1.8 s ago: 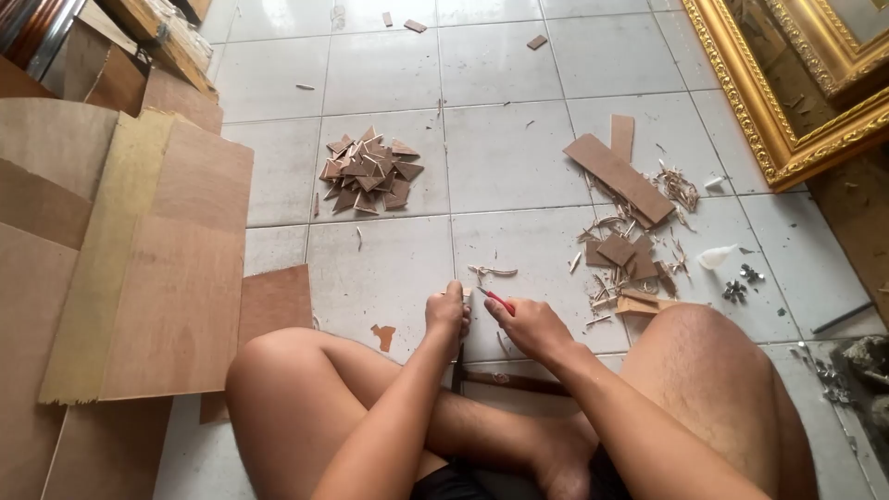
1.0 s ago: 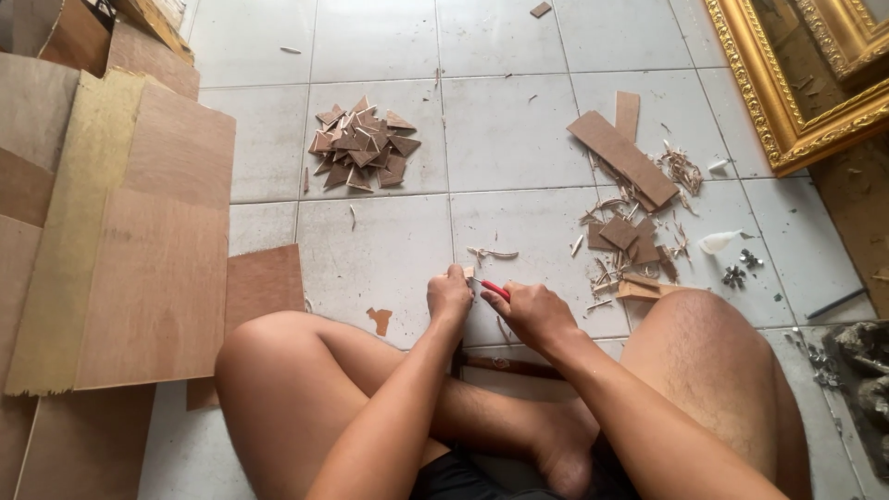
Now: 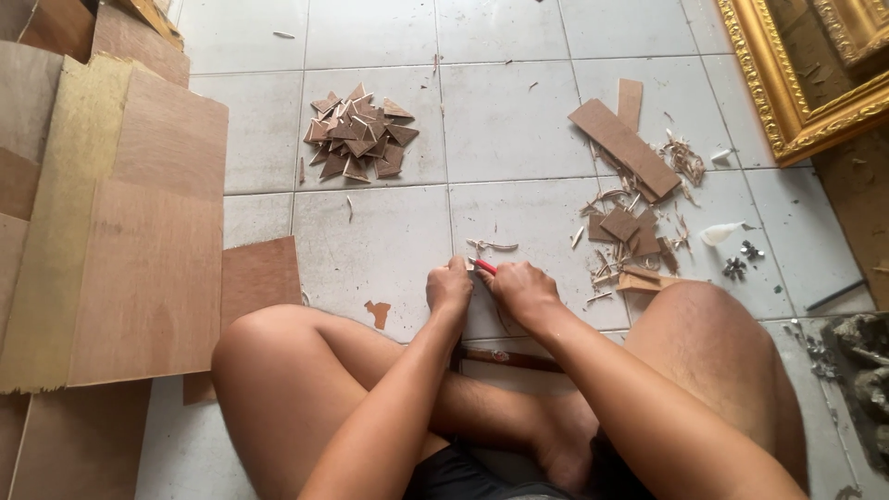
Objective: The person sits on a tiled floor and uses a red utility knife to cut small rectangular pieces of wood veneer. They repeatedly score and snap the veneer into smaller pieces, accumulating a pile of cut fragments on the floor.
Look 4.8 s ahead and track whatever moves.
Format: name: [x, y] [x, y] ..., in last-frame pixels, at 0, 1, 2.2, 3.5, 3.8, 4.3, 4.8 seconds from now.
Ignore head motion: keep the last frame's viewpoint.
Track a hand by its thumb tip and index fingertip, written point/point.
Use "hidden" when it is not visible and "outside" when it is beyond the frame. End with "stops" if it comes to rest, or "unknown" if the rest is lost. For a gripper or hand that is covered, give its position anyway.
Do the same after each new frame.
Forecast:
red utility knife: [485, 267] [452, 159] [676, 202] [504, 213] [490, 217] [485, 218] [496, 244]
left hand: [461, 264]/[473, 278] [410, 250]/[440, 266] [499, 242]/[451, 226] [476, 231]/[476, 229] [477, 228]/[469, 228] stops
right hand: [478, 267]/[503, 285] [434, 164]/[420, 186] [632, 207]/[649, 207] [506, 224]/[503, 235] [497, 226]/[502, 233] [494, 232]/[500, 237] [504, 259]/[510, 263]

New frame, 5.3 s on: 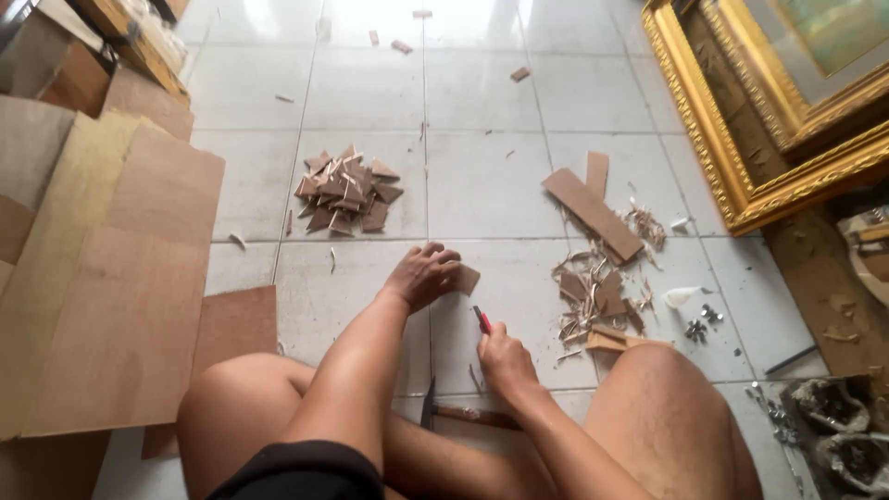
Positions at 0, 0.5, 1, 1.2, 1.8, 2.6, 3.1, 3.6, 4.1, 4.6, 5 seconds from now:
red utility knife: [483, 321] [497, 292] [472, 260] [467, 260] [465, 262] [466, 275] [484, 316] [501, 290] [518, 298] [497, 293] [494, 298]
brown veneer piece: [465, 279] [461, 268] [459, 265] [456, 263] [457, 265] [463, 263] [460, 269] [472, 314] [451, 305] [462, 306] [459, 311]
left hand: [461, 283]/[454, 275] [452, 258]/[453, 247] [446, 278]/[448, 277] [448, 276]/[445, 276] [456, 275]/[447, 274] [458, 272]/[444, 266] [457, 275]/[451, 268] [460, 297]/[468, 302] [454, 309]/[448, 305] [462, 305]/[450, 306] [456, 297]/[456, 311]
right hand: [485, 335]/[495, 340] [500, 302]/[494, 310] [475, 270]/[480, 275] [469, 271]/[479, 276] [469, 273]/[477, 276] [471, 289]/[478, 293] [486, 330]/[494, 334] [485, 314]/[489, 299] [509, 319]/[510, 310] [472, 308]/[479, 306] [471, 311]/[474, 311]

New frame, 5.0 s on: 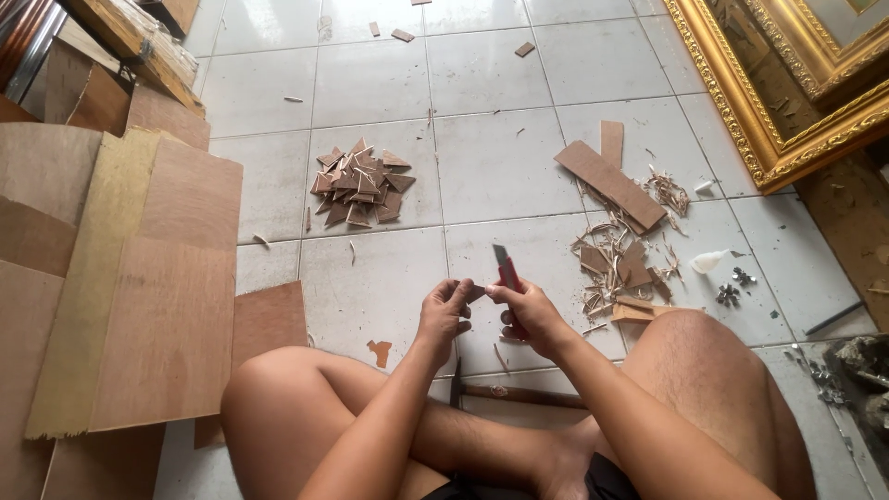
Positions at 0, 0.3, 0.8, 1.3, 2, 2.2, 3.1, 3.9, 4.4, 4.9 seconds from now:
red utility knife: [508, 276] [513, 271] [502, 290] [483, 309] [481, 307] [482, 308] [471, 300] [519, 267] [525, 267] [502, 283]
brown veneer piece: [475, 292] [481, 293] [461, 297] [449, 291] [451, 291] [451, 291] [449, 288] [491, 292] [468, 284] [466, 286]
left hand: [471, 279]/[472, 293] [476, 276]/[477, 292] [459, 299]/[464, 306] [442, 292]/[453, 302] [444, 290]/[456, 300] [443, 290]/[455, 299] [441, 287]/[454, 296] [497, 286]/[493, 302] [481, 290]/[467, 286] [473, 285]/[481, 302]
right hand: [486, 290]/[490, 291] [495, 287]/[500, 289] [496, 310]/[500, 304] [485, 314]/[495, 325] [481, 311]/[496, 323] [484, 313]/[496, 327] [470, 305]/[490, 316] [491, 285]/[497, 291] [500, 282]/[503, 289] [480, 300]/[484, 307]

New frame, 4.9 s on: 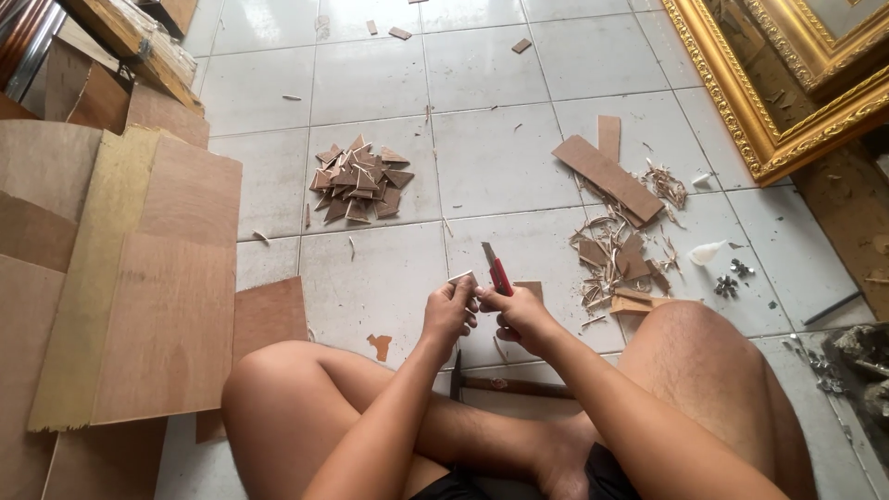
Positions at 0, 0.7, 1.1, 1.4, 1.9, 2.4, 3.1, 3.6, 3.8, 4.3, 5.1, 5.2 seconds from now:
red utility knife: [499, 275] [490, 276] [506, 264] [485, 285] [484, 289] [483, 291] [486, 294] [496, 290] [504, 277] [502, 278] [479, 304] [480, 304]
left hand: [469, 277]/[478, 295] [463, 276]/[472, 296] [472, 280]/[463, 270] [454, 280]/[457, 277] [453, 280]/[458, 282] [452, 281]/[457, 284] [452, 283]/[458, 286] [449, 279]/[446, 270] [471, 289]/[469, 278] [471, 280]/[479, 298] [447, 292]/[457, 298] [445, 292]/[456, 297]
right hand: [476, 292]/[480, 299] [477, 290]/[476, 283] [488, 279]/[489, 281] [484, 295]/[491, 293] [491, 300]/[500, 301] [486, 304]/[499, 306] [491, 306]/[504, 308] [493, 301]/[503, 311] [486, 277]/[483, 290] [473, 299]/[482, 293] [475, 296]/[496, 329] [474, 296]/[496, 329]

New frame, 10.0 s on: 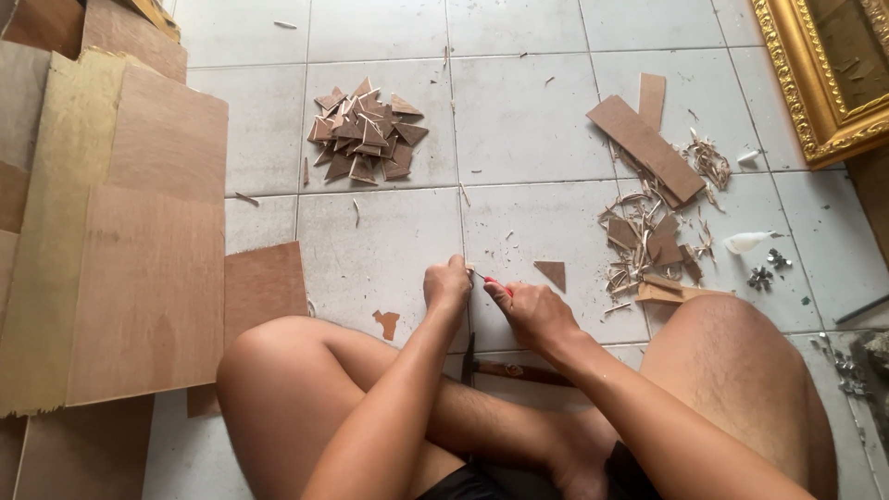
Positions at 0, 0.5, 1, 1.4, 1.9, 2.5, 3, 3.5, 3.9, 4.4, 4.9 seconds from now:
red utility knife: [495, 285] [490, 281] [528, 253] [471, 149] [611, 217] [587, 216] [561, 204] [535, 232] stops
brown veneer piece: [469, 268] [467, 272] [497, 267] hidden hidden hidden hidden hidden hidden hidden hidden
brown veneer triangle: [553, 272] [553, 272] [553, 272] [553, 272] [553, 272] [550, 229] [527, 203] [503, 211] stops
left hand: [463, 265]/[473, 279] [457, 264]/[470, 277] [492, 256]/[496, 285] [419, 247]/[453, 277] [512, 253]/[505, 249] [545, 238]/[533, 234] [533, 213]/[533, 225] [496, 216]/[503, 226] [495, 216]/[506, 227] stops
right hand: [488, 279]/[511, 316] [487, 275]/[507, 303] [496, 268]/[503, 275] [443, 166]/[442, 170] [586, 247]/[586, 233] [557, 234]/[562, 239] [531, 209]/[532, 220] [527, 224]/[539, 259] [525, 226]/[541, 258] [525, 228]/[540, 261] [521, 232]/[540, 257]

